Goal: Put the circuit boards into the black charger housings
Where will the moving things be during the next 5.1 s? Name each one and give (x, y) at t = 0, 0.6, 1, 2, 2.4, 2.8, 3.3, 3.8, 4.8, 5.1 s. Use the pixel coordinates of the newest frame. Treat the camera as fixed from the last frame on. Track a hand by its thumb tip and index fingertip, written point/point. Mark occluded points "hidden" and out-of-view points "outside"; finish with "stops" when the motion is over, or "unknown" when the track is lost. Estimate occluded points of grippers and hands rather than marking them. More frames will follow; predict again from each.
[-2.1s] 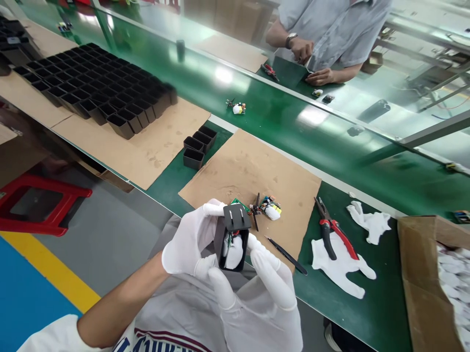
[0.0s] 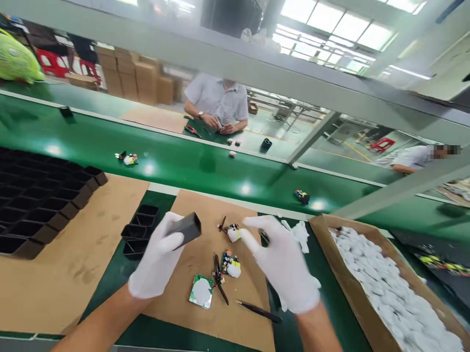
black charger housing: (185, 230) (183, 228) (181, 227) (225, 255) (228, 259) (230, 264) stops
circuit board with black plug cover: (231, 265) (231, 265) (227, 266) (235, 238) (237, 245) (240, 253) (245, 265) (242, 267) stops

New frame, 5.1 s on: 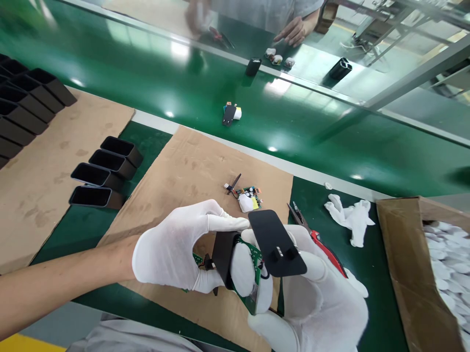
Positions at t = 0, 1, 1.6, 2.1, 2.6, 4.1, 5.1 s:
right hand: (237, 306)/(258, 266) (237, 299)/(256, 267) (235, 299)/(254, 257) (235, 300)/(253, 260) (238, 295)/(254, 262) (246, 293)/(259, 255) (240, 298)/(258, 258)

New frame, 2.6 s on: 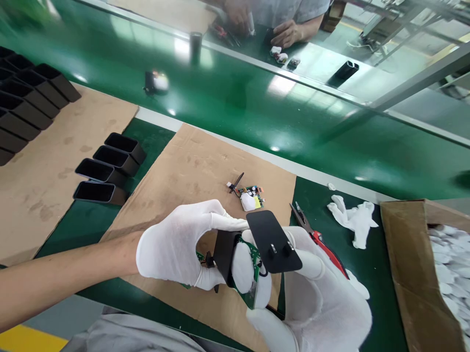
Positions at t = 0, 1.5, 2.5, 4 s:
left hand: (226, 273)/(252, 229) (223, 264)/(249, 230) stops
right hand: (240, 293)/(257, 261) (249, 291)/(263, 254) (242, 296)/(262, 257) (237, 284)/(248, 248)

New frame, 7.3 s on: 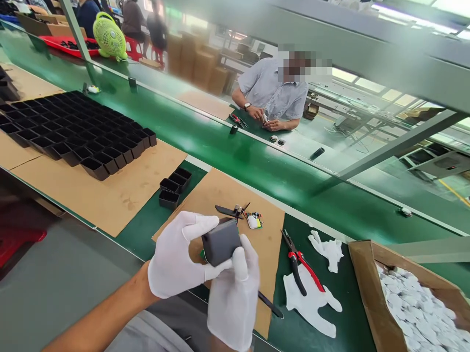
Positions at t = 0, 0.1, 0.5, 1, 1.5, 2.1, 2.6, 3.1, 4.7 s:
black charger housing: (221, 242) (223, 242) (219, 235) (210, 204) (211, 208) (207, 207) (204, 205) (207, 203) hidden
circuit board with black plug cover: (226, 212) (223, 209) (216, 204) (214, 194) (216, 205) (211, 204) (208, 201) (212, 198) hidden
green circuit board with white pad: (203, 255) (203, 255) (203, 255) (203, 255) (203, 255) (207, 258) (181, 240) stops
left hand: (222, 249)/(218, 220) (229, 255)/(223, 219) (225, 246)/(217, 210) (183, 229)/(182, 215) (184, 231)/(185, 217) (207, 262)/(209, 250) (185, 243)/(186, 225) stops
right hand: (239, 246)/(233, 232) (237, 243)/(216, 224) (219, 241)/(206, 218) (218, 212)/(213, 202) (218, 214)/(218, 203) (212, 213)/(214, 215) (210, 211)/(210, 210) (212, 210)/(208, 201) unknown

